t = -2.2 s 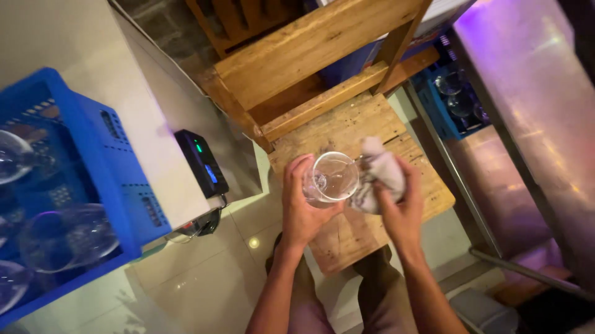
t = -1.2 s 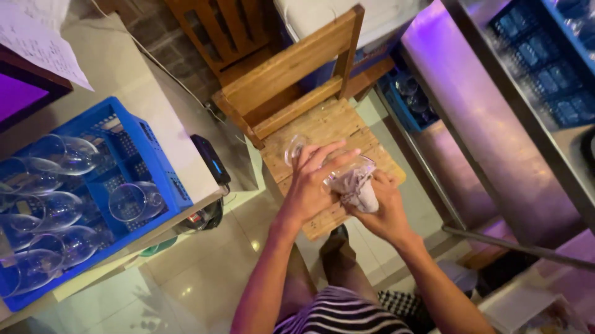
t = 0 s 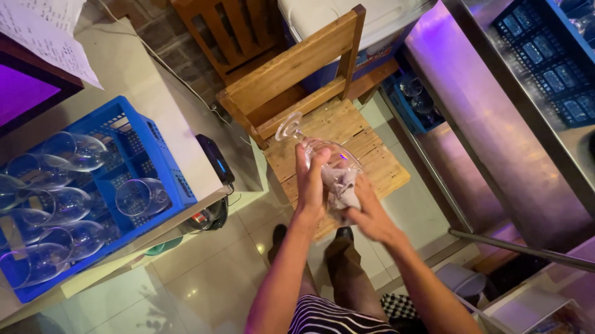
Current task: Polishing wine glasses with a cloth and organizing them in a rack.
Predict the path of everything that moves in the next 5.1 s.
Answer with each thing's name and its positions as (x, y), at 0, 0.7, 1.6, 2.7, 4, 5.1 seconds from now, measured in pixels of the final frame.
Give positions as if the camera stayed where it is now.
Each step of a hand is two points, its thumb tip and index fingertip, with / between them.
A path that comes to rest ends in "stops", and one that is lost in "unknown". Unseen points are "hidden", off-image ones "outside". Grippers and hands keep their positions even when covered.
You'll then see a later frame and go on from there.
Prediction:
clear wine glass: (319, 150) (327, 160) (336, 171) (316, 166) (325, 180) (329, 181)
white polishing cloth: (341, 186) (338, 170) (347, 179) (330, 172) (328, 173) (344, 179)
left hand: (326, 152)/(319, 141) (335, 161)/(321, 147) (337, 169)/(328, 149) (320, 163)/(310, 152) (311, 173)/(316, 159) (326, 177)/(336, 165)
right hand: (342, 209)/(336, 178) (340, 179)/(335, 180) (360, 183)/(347, 176) (333, 204)/(325, 190) (330, 171)/(326, 150) (331, 196)/(332, 177)

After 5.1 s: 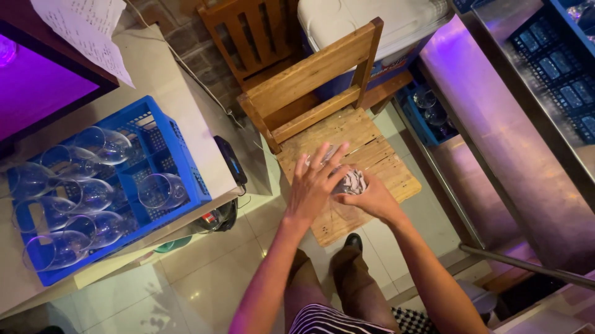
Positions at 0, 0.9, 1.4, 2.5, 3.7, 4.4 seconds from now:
clear wine glass: (337, 184) (331, 164) (329, 170) (313, 170) (312, 172) (315, 180)
white polishing cloth: (351, 183) (336, 142) (377, 128) (325, 177) (343, 187) (348, 180)
left hand: (334, 179)/(345, 168) (337, 189)/(331, 188) (338, 191)/(335, 184) (326, 168)/(302, 146) (321, 191)/(308, 146) (318, 189)/(308, 152)
right hand: (338, 198)/(340, 180) (322, 180)/(319, 160) (399, 129)/(387, 117) (316, 199)/(323, 170) (353, 174)/(337, 163) (357, 161)/(346, 174)

